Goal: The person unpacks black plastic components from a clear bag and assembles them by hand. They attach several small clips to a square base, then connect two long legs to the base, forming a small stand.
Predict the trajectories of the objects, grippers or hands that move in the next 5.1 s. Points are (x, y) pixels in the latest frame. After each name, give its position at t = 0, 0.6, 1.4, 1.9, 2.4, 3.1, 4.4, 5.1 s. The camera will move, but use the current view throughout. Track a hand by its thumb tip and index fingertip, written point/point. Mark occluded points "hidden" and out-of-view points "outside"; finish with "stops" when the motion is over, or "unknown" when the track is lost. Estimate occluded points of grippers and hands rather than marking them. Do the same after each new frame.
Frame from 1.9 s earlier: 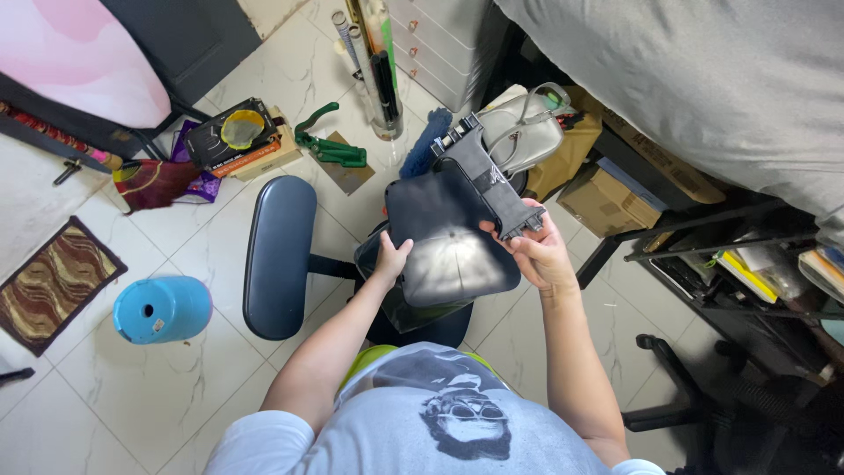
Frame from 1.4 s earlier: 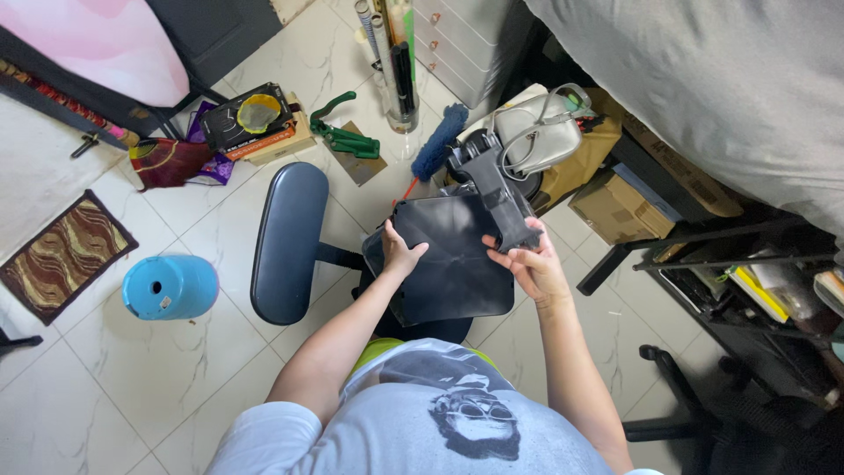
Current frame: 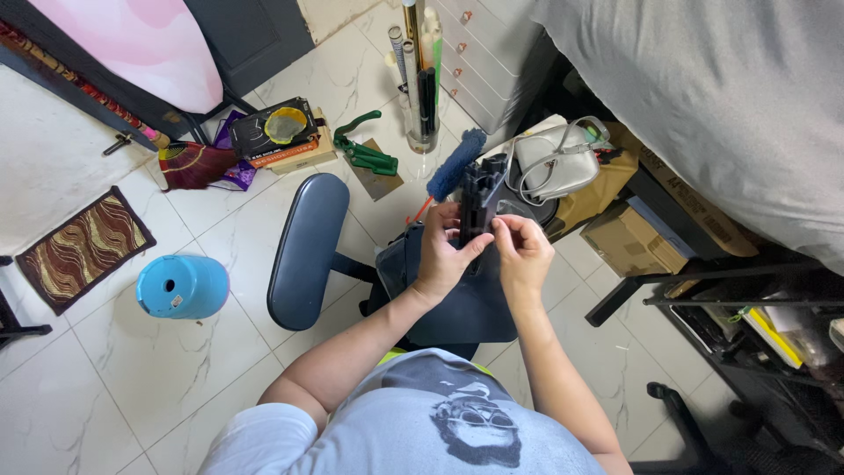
bundle of black plastic legs: (477, 211) (484, 218) (493, 224) (487, 233) (505, 241) (493, 213) (486, 230) (518, 256)
strip of clear tape: hidden (506, 212) (523, 213) (527, 228) (538, 237) (508, 227) (527, 218) (601, 200)
left hand: (489, 237)/(461, 208) (482, 231)/(462, 204) (472, 223)/(500, 221) (494, 265)/(507, 246) (498, 277)/(522, 269) (494, 251)/(486, 200) (490, 239)/(501, 232) (468, 317)/(514, 245)
right hand: (498, 221)/(502, 219) (505, 222)/(508, 227) (524, 223)/(540, 204) (549, 224)/(557, 203) (575, 241)/(576, 222) (521, 224)/(519, 226) (578, 212)/(561, 221) (629, 163)/(622, 169)

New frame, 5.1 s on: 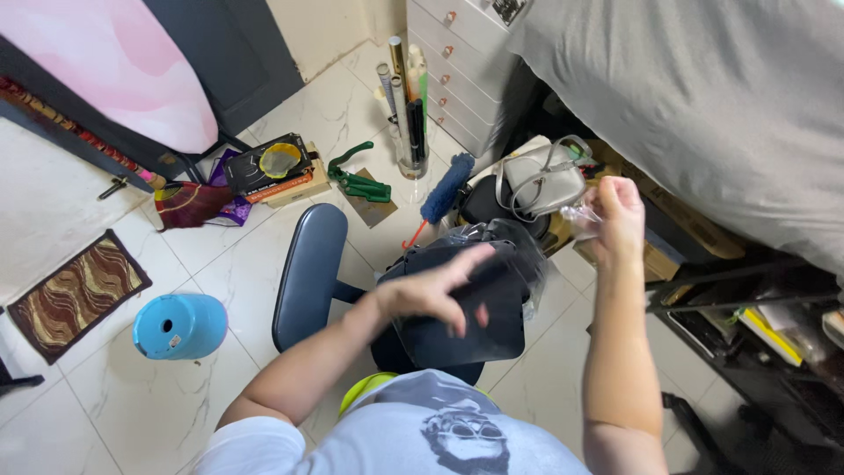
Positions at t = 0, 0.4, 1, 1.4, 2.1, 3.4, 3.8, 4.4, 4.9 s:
bundle of black plastic legs: (501, 270) (482, 229) (457, 245) (444, 259) (388, 252) (323, 213) (361, 210) (386, 274) (422, 286)
single black plastic leg: hidden hidden hidden hidden hidden hidden hidden (497, 252) (512, 266)
strip of clear tape: (580, 214) (517, 232) (508, 225) (482, 240) (445, 237) hidden hidden hidden hidden
left hand: (456, 332)/(497, 260) (470, 267)/(465, 224) (459, 284)/(472, 232) (441, 280)/(473, 243) (379, 274)/(421, 235) (346, 220)/(335, 205) (381, 233)/(345, 202) (400, 282)/(396, 266) (434, 298)/(442, 274)
right hand: (603, 178)/(597, 184) (549, 204)/(547, 200) (538, 232)/(539, 215) (495, 240)/(503, 235) (453, 246)/(449, 230) (366, 187)/(367, 165) (373, 217)/(366, 218) (490, 257)/(493, 248) (518, 254)/(504, 252)

